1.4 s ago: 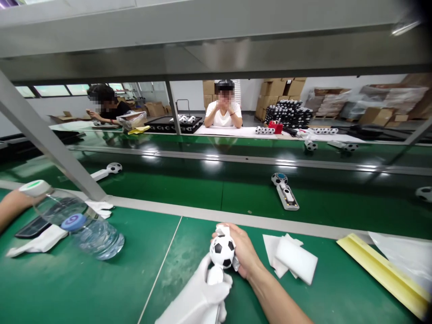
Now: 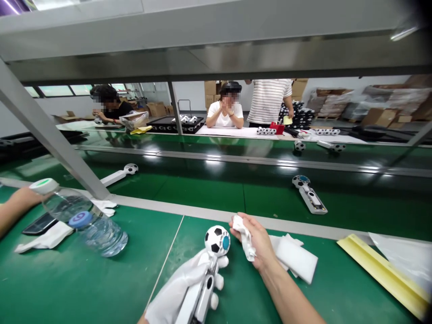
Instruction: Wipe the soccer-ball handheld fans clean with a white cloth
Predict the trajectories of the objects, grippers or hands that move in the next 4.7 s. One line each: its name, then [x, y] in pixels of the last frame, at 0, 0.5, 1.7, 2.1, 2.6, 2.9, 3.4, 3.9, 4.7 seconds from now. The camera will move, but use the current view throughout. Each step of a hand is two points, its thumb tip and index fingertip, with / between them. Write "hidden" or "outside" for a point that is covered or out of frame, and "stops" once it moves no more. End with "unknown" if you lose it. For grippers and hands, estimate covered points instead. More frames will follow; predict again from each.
soccer-ball handheld fan: [206, 279] hidden [198, 285] [196, 282] [203, 281] [203, 281] [203, 281] [197, 273] [183, 262]
white wiping cloth: [244, 238] [221, 247] [241, 259] [242, 257] [214, 259] [226, 255] [212, 261] [244, 265] [245, 264]
right hand: [240, 218]/[237, 216] [226, 230]/[218, 224] [236, 229]/[235, 226] [240, 228]/[237, 227] [210, 256]/[204, 249] [221, 240]/[222, 244] [212, 259]/[205, 263] [237, 239]/[239, 246] [240, 238]/[242, 246]

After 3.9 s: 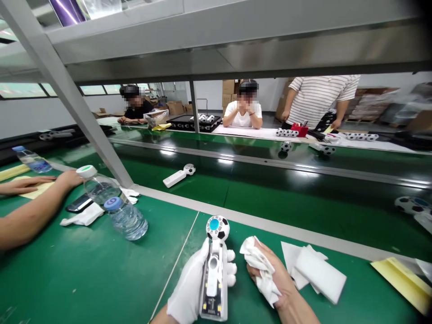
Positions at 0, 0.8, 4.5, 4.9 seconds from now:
soccer-ball handheld fan: [215, 267] [204, 253] [318, 192] [318, 192]
soccer-ball handheld fan: [179, 176] [179, 176] [240, 269] [232, 269]
white wiping cloth: [261, 267] [261, 266] [251, 246] [251, 262]
left hand: [211, 237]/[229, 247] [197, 234]/[223, 237] [245, 269]/[251, 280] [233, 265]/[241, 279]
right hand: [254, 240]/[255, 248] [257, 239]/[258, 248] [246, 218]/[235, 215] [243, 216]/[230, 217]

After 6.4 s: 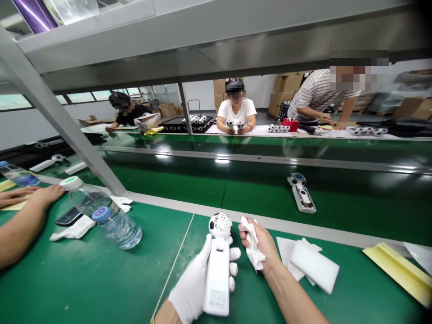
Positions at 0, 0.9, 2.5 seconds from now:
soccer-ball handheld fan: [218, 265] [208, 247] [207, 233]
white wiping cloth: [252, 244] [243, 251] [245, 274]
left hand: [218, 237]/[234, 245] [202, 231]/[210, 225] unknown
right hand: [247, 217]/[242, 223] [235, 224]/[230, 233] [225, 236]/[219, 265]

